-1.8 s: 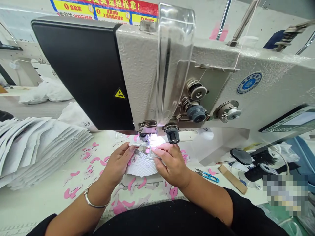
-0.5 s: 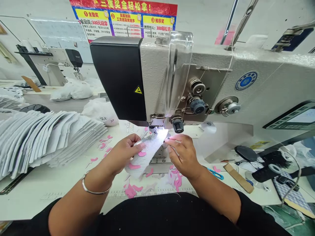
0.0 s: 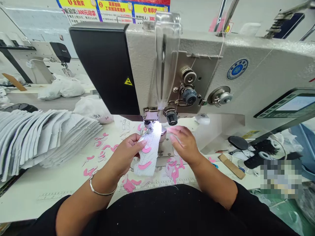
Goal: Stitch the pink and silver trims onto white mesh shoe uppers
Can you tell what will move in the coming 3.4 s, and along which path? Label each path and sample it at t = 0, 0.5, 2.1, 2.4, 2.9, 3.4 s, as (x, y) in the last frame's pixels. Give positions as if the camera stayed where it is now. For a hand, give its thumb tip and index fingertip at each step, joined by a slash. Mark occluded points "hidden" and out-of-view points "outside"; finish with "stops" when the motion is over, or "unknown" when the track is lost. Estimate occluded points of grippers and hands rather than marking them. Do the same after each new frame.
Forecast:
white mesh shoe upper: (149, 148) (152, 147) (144, 167) (144, 167) (142, 157) (143, 153)
curved pink trim: hidden (176, 143) (157, 174) (160, 147) (156, 133) (154, 137)
left hand: (147, 141)/(144, 145) (146, 145)/(144, 148) (152, 183)/(158, 180) (146, 145)/(141, 140) (151, 137)/(147, 141) (153, 140)/(153, 141)
right hand: (173, 137)/(168, 131) (177, 145)/(177, 146) (158, 173)/(162, 166) (164, 144)/(164, 147) (158, 132)/(158, 134) (158, 134)/(159, 137)

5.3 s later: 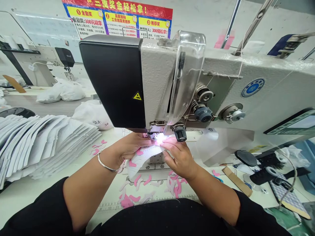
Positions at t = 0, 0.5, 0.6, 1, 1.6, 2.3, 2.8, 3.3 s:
white mesh shoe upper: (147, 154) (146, 155) (146, 155) (147, 153) (161, 141) stops

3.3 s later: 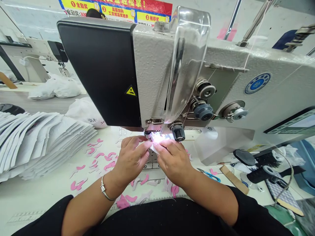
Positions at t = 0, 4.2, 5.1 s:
white mesh shoe upper: hidden (143, 180) (169, 163)
right hand: (159, 154)/(154, 144) (166, 164)/(163, 157) (183, 146)/(178, 140)

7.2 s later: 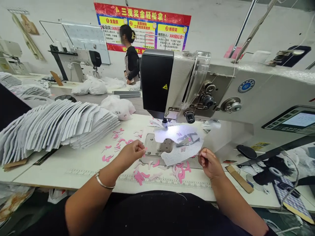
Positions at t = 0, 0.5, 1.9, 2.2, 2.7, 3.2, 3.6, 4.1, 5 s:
white mesh shoe upper: (180, 143) (175, 134) (174, 133) (175, 132) (175, 131) (175, 132) (174, 131) stops
curved pink trim: (146, 149) (156, 132) (163, 135) (165, 134) (166, 134) (166, 134) (167, 133) (168, 131) (168, 130)
left hand: (147, 151)/(145, 151) (158, 130)/(155, 132) (164, 134)/(159, 135) (167, 133)/(163, 136) (167, 132)/(162, 133) (168, 131)/(163, 129) (168, 130)/(164, 128) stops
right hand: (202, 152)/(203, 157) (170, 143)/(166, 136) (170, 141)/(164, 140) (172, 142)/(167, 140) (173, 143)/(167, 138) (174, 142)/(168, 140) (174, 139)/(169, 137) (174, 136)/(169, 135) (173, 135)/(169, 133)

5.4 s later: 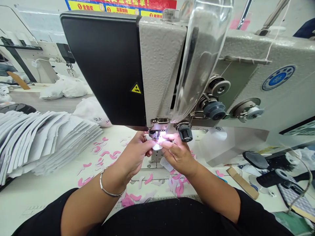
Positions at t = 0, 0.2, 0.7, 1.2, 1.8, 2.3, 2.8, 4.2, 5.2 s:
white mesh shoe upper: (163, 142) (164, 141) (180, 147) (181, 146) (178, 149) (163, 147) (175, 143) (173, 142) (167, 146)
curved pink trim: hidden hidden hidden hidden hidden hidden hidden (160, 182) (154, 146)
left hand: (157, 141)/(153, 137) (156, 141)/(153, 138) (155, 140)/(149, 142) (158, 136)/(152, 142) (154, 160)/(150, 161) (155, 147)/(150, 152) (149, 144)/(146, 151) (163, 186)/(158, 180) (155, 142)/(150, 147)
right hand: (164, 148)/(159, 144) (164, 148)/(158, 144) (163, 152)/(159, 142) (163, 153)/(158, 143) (165, 151)/(162, 143) (178, 158)/(171, 154) (171, 174)/(167, 176) (164, 183)/(159, 182) (163, 157)/(161, 144)

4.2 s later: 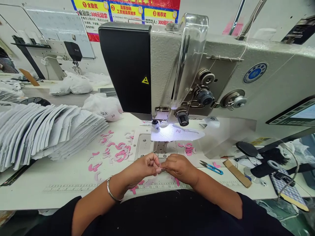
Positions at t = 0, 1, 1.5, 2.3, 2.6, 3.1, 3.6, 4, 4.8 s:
white mesh shoe upper: (173, 133) (167, 136) (167, 137) (166, 136) (165, 136) (164, 135) (165, 135) (165, 134) (166, 132)
curved pink trim: (160, 167) (156, 134) (158, 135) (157, 135) (158, 136) (159, 135) stops
left hand: (163, 169)/(159, 165) (157, 131)/(152, 135) (158, 132)/(154, 134) (158, 132)/(154, 134) (158, 133)/(154, 134) (161, 131)/(156, 134) (161, 132)/(158, 132) (161, 131)/(158, 132) (161, 144)/(167, 134)
right hand: (164, 168)/(160, 168) (164, 145)/(162, 134) (164, 146)/(161, 138) (167, 145)/(160, 139) (167, 145)/(160, 139) (171, 142)/(162, 138) (170, 141)/(164, 137) (170, 140)/(164, 136) (171, 139)/(163, 134)

